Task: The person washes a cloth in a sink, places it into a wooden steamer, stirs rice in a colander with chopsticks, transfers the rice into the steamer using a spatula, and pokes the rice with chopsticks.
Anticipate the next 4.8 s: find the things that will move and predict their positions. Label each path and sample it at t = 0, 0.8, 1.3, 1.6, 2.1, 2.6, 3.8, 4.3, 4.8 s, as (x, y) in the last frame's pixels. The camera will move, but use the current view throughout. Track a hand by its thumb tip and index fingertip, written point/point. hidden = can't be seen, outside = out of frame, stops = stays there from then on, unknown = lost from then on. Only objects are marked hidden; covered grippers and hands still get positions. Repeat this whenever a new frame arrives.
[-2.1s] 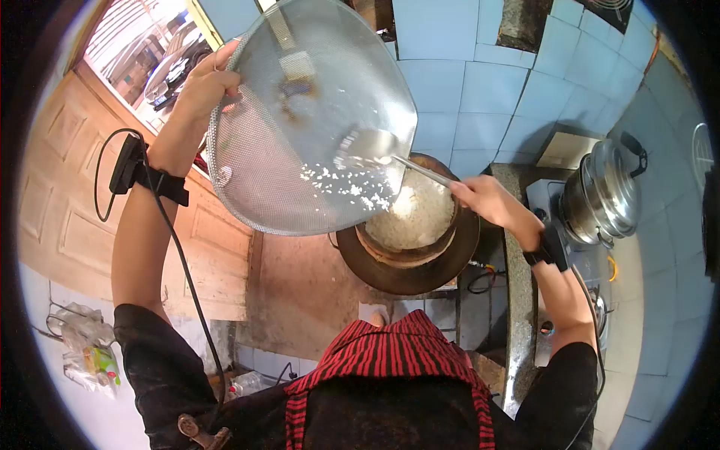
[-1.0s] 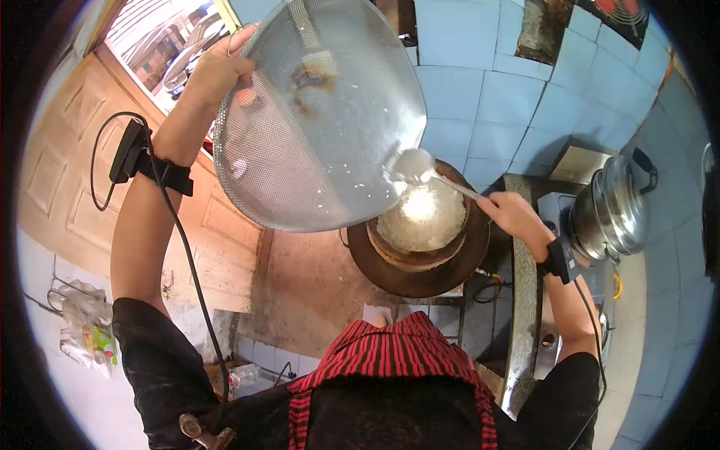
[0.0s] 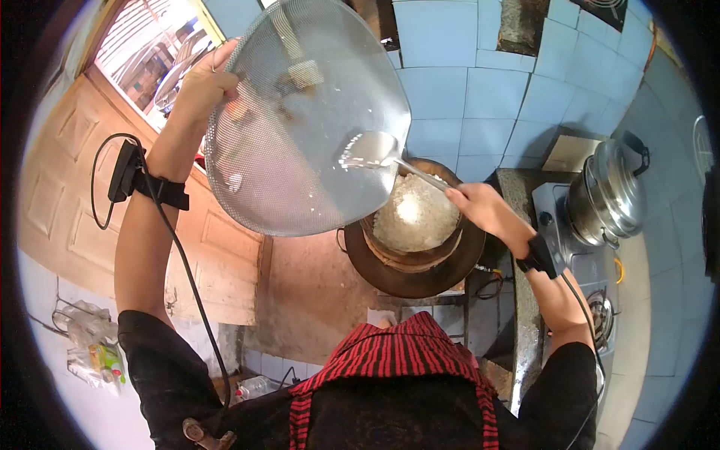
metal mesh colander: (307, 119) (310, 117) (326, 122) (331, 131) (326, 134) (326, 134) (515, 343) outside outside
long metal spatula with dark handle: (430, 179) (459, 208) (428, 220) (435, 223) (423, 235) (414, 237) hidden hidden hidden
left hand: (235, 80)/(245, 42) (233, 78)/(246, 33) (251, 82)/(260, 42) (269, 83)/(279, 44) (262, 95)/(269, 49) (264, 98)/(266, 56) (390, 257)/(404, 222) outside (557, 424)/(555, 421)
right hand: (451, 191)/(465, 204) (470, 216)/(484, 220) (441, 229)/(450, 248) (451, 227)/(459, 251) (435, 245)/(440, 271) (423, 250)/(428, 275) (501, 427)/(495, 412) outside outside

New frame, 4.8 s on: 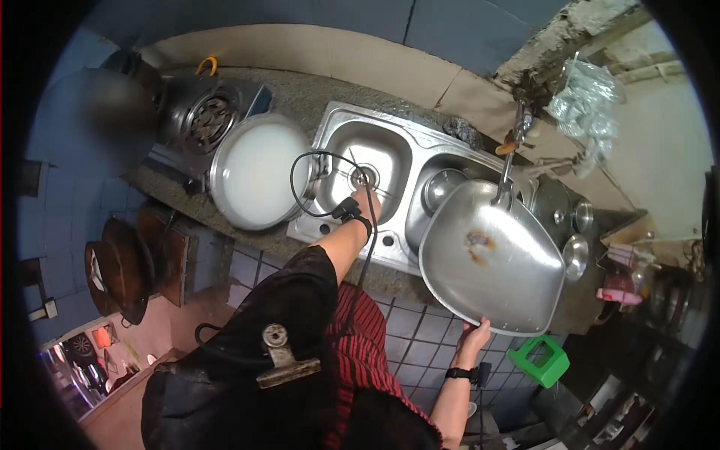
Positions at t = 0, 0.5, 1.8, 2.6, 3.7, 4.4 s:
metal mesh colander: (492, 258) (475, 235) hidden hidden hidden hidden
long metal spatula with dark handle: hidden hidden (94, 324) (90, 334) (99, 338) (96, 334)
pair of brown wooden chopsticks: (357, 166) (356, 172) (109, 355) (80, 287) (80, 285) (79, 298)
left hand: (372, 191)/(369, 190) (365, 178)/(370, 182) (127, 351)/(133, 342) (106, 354)/(110, 358) (111, 364)/(116, 369) (109, 362)/(114, 366)
right hand: (486, 317)/(481, 312) (485, 294)/(477, 295) (113, 364)/(112, 359) (75, 280)/(79, 280) (74, 282)/(78, 280) (81, 297)/(81, 296)

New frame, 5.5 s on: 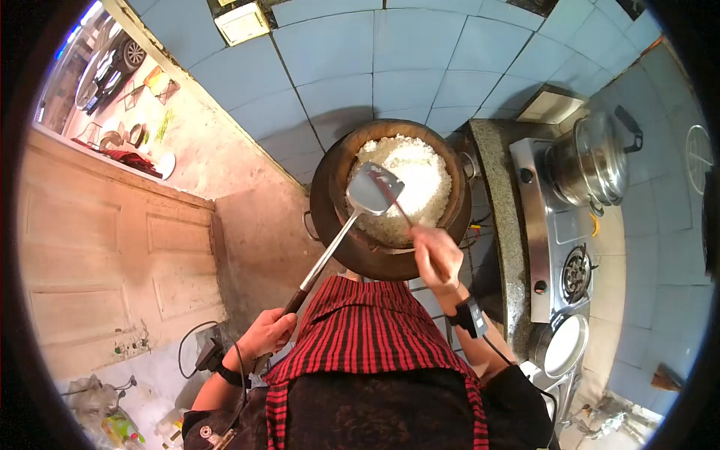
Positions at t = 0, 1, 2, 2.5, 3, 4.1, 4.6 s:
long metal spatula with dark handle: (325, 256) (314, 250) (286, 240) (272, 232) (279, 227) (274, 231) (266, 227)
pair of brown wooden chopsticks: (407, 220) (449, 153) (444, 162) (392, 202) (405, 217) (430, 161) (427, 149)
left hand: (294, 316)/(288, 331) (269, 294)/(252, 332) (255, 285)/(245, 321) (250, 275)/(239, 308) (254, 267)/(242, 300) (252, 271)/(241, 305) (246, 271)/(237, 306)
right hand: (422, 241)/(420, 236) (490, 138)/(477, 146) (443, 158)/(442, 155) (394, 202)/(394, 201) (399, 216)/(401, 216) (432, 151)/(431, 162) (427, 145)/(425, 149)

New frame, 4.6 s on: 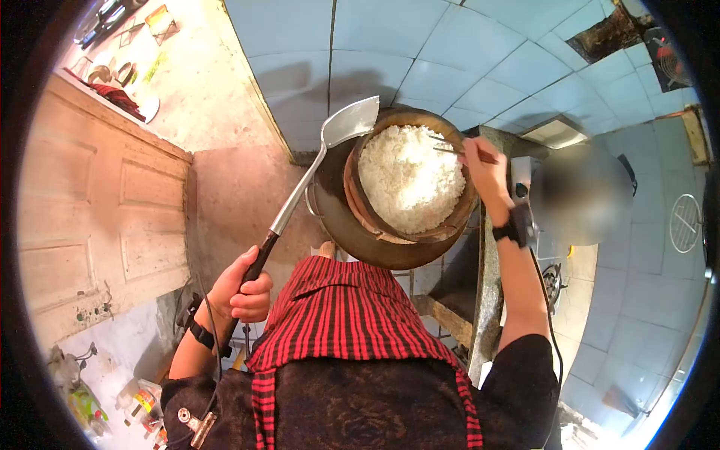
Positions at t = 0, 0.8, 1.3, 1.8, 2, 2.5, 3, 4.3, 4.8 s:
long metal spatula with dark handle: (291, 200) (308, 201) (313, 198) (305, 197) (303, 195) (296, 198) (292, 199) (296, 200) (299, 199)
pair of brown wooden chopsticks: (462, 151) (477, 163) (445, 190) (431, 165) (442, 156) (450, 128) (412, 144) (410, 202) (460, 177)
right hand: (464, 147)/(460, 150) (476, 164)/(475, 165) (441, 183)/(437, 188) (427, 154)/(427, 159) (453, 132)/(449, 144) (454, 105)/(448, 125) (408, 132)/(411, 146) (411, 191)/(409, 196) (462, 165)/(461, 170)

